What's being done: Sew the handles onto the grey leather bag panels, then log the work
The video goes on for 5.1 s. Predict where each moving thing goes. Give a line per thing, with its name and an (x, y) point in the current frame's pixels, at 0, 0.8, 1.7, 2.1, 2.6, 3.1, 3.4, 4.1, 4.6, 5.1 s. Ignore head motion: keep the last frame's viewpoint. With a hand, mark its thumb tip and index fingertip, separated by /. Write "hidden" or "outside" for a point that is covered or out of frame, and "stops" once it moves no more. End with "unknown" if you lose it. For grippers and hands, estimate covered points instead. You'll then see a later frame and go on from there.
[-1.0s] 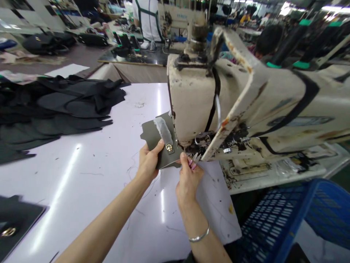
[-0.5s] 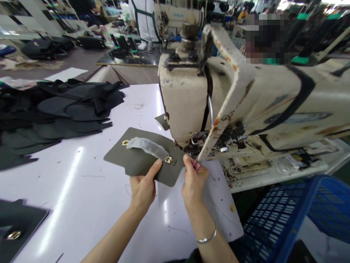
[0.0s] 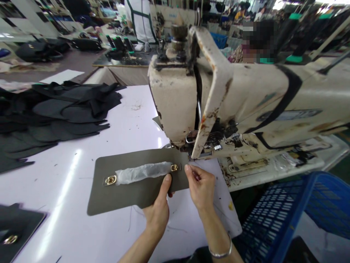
grey leather panel with wrapped handle: (139, 179) (166, 171) (149, 176) (149, 176) (159, 175) (167, 174) stops
grey leather panel with wrapped handle: hidden (154, 152) (152, 140) (152, 142) (151, 108) stops
pink thread snips: (196, 175) (201, 163) (169, 160) (169, 153) (193, 175) (201, 167) (203, 165) (203, 164) (206, 168) (204, 175)
left hand: (169, 177)/(166, 184) (176, 192)/(176, 204) (139, 148)/(141, 145) (138, 147)/(140, 146) (160, 147)/(164, 141) (177, 184)/(193, 187) (183, 179)/(188, 192) (182, 177)/(187, 184) (183, 178)/(186, 188) (183, 193)/(186, 208)
right hand: (187, 167)/(190, 181) (189, 159)/(192, 169) (171, 150)/(159, 151) (172, 148)/(166, 150) (178, 171)/(178, 169) (188, 163)/(191, 174) (192, 162)/(201, 174) (188, 165)/(194, 174) (195, 167)/(196, 179) (192, 172)/(194, 184)

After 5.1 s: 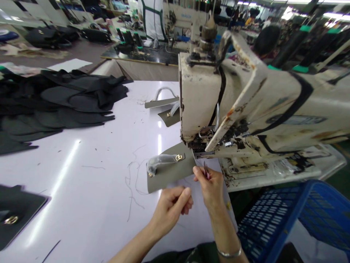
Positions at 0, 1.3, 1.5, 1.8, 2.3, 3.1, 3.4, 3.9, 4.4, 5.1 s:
grey leather panel with wrapped handle: (170, 167) (150, 163) (151, 163) (153, 162) (157, 157) (153, 156) (151, 161) (155, 177) (183, 193) (189, 184)
pink thread snips: (206, 172) (204, 168) (204, 168) (203, 165) (201, 161) (195, 158) (196, 159) (197, 160) (203, 161) (204, 160)
left hand: (186, 187)/(187, 202) (191, 152)/(183, 152) unknown
right hand: (195, 168)/(196, 180) (192, 164)/(194, 176) (192, 163)/(193, 174) (192, 159)/(193, 171) (191, 152)/(191, 166) (187, 150)/(181, 157) (187, 150)/(183, 156) (188, 151)/(184, 159) (190, 155)/(188, 158) (188, 160)/(188, 162)

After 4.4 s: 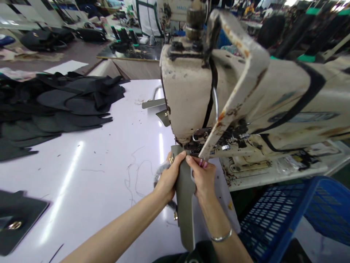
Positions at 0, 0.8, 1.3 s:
grey leather panel with wrapped handle: (183, 196) (190, 186) (185, 185)
left hand: (185, 153)/(183, 153) (183, 147)/(182, 145) (152, 189)/(156, 180)
right hand: (188, 156)/(186, 160) (187, 162)/(187, 164) (186, 168)/(185, 167)

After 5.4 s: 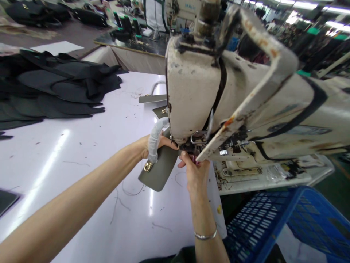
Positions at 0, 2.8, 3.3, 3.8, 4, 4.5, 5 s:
grey leather panel with wrapped handle: (161, 161) (170, 155) (170, 157) (170, 159) (173, 162) stops
pink thread snips: (196, 160) (196, 164) (196, 164) (204, 163) (208, 157) stops
right hand: (184, 152)/(180, 163) (182, 158)/(188, 170) (182, 158)/(184, 167) (192, 161)/(199, 170) (196, 158)/(206, 166) (196, 159)/(207, 167) (197, 158)/(200, 161)

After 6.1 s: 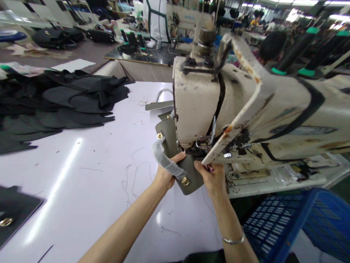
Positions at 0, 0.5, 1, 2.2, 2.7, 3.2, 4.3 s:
grey leather panel with wrapped handle: (177, 157) (178, 155) (177, 150) (174, 138) (168, 132) (156, 151) (148, 177)
pink thread snips: (209, 167) (206, 168) (203, 168) (196, 172) (193, 166) (196, 167) (205, 167)
right hand: (197, 163)/(203, 174) (192, 163)/(198, 174) (190, 164)/(202, 175) (186, 164)/(187, 177) (184, 156)/(180, 165) (187, 158)/(186, 170) (191, 162)/(192, 170)

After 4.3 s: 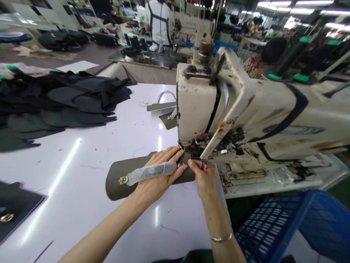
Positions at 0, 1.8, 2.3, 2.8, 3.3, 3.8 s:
grey leather panel with wrapped handle: (149, 174) (157, 158) (153, 157) (147, 168) (187, 201) (190, 191)
pink thread snips: (203, 166) (199, 167) (192, 165) (192, 162) (201, 164) (202, 163)
right hand: (190, 160)/(191, 168) (189, 155)/(182, 164) (185, 154)/(178, 161) (185, 153)/(178, 159) (189, 158)/(191, 170) (189, 155)/(188, 159)

